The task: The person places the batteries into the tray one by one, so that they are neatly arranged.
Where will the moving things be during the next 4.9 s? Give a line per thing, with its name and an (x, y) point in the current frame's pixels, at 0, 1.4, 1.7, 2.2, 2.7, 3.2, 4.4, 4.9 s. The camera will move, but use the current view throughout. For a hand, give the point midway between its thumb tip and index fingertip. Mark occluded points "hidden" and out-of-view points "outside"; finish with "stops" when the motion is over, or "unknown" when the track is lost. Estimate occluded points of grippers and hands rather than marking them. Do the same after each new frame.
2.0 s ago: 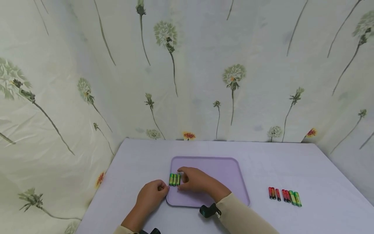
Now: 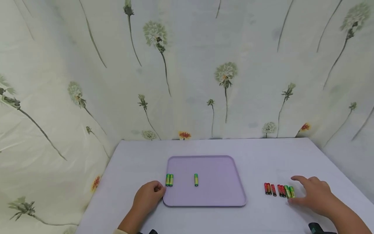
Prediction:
green and yellow battery: (196, 179) (196, 179) (196, 179) (196, 179) (229, 181) (223, 178) (203, 177) (195, 177)
green and yellow battery: (292, 192) (291, 189) (269, 176) (241, 177) (236, 179) (229, 177) (209, 177) (200, 177)
right hand: (292, 187) (292, 186) (271, 175) (245, 176) (241, 179) (233, 176) (214, 177) (205, 177)

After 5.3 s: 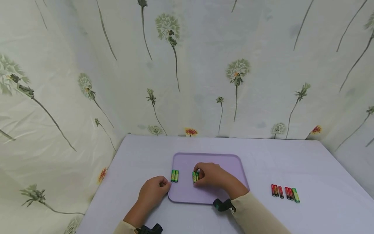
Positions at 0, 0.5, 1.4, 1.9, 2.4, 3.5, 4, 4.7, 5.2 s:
green and yellow battery: (195, 177) (187, 178) (179, 176) stops
green and yellow battery: (198, 176) (190, 177) (182, 176) stops
right hand: (202, 176) (194, 177) (186, 176) (187, 176) (188, 175) (217, 171) (241, 172) (289, 184) (299, 194)

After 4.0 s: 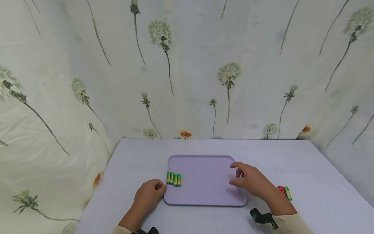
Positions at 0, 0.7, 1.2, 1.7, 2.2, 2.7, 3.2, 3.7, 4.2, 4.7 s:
green and yellow battery: (288, 193) (288, 193) (288, 193) (288, 193) (288, 194) (289, 194) (287, 189) (265, 178) (247, 171) (231, 165)
right hand: (235, 172) (281, 183) (291, 192) (290, 191) (288, 191) (288, 190) (287, 186) (268, 177) (250, 170) (235, 165)

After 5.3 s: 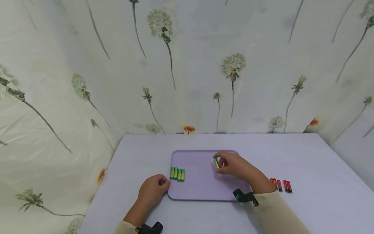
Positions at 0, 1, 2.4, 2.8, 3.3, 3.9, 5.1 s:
green and yellow battery: (216, 163) (192, 169) (184, 174) stops
right hand: (221, 163) (197, 170) (190, 174) (190, 174) (190, 173) (192, 172) (235, 165)

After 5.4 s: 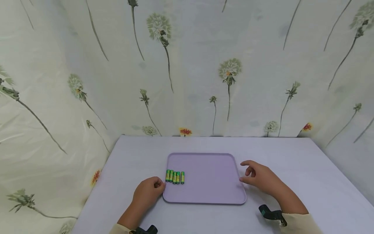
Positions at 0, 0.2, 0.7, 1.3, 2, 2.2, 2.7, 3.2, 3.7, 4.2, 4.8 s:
red and black battery: (283, 190) (283, 190) (283, 190) (283, 190) (283, 190) (283, 190) (281, 184) (263, 174) (241, 170) (222, 171) (205, 168)
right hand: (245, 170) (254, 172) (282, 178) (285, 186) (282, 188) (284, 187) (281, 181) (265, 173) (245, 169) (226, 170) (211, 168)

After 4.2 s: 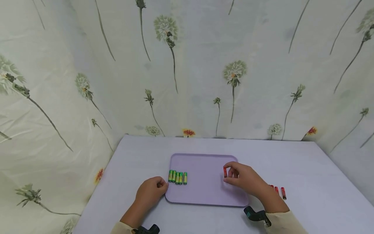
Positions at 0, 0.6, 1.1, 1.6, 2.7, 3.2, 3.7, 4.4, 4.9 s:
red and black battery: (225, 172) (209, 170) (197, 169) (191, 174) (188, 177) stops
right hand: (230, 172) (214, 170) (203, 170) (197, 174) (194, 177) (193, 176) (193, 176) (200, 173) (216, 164)

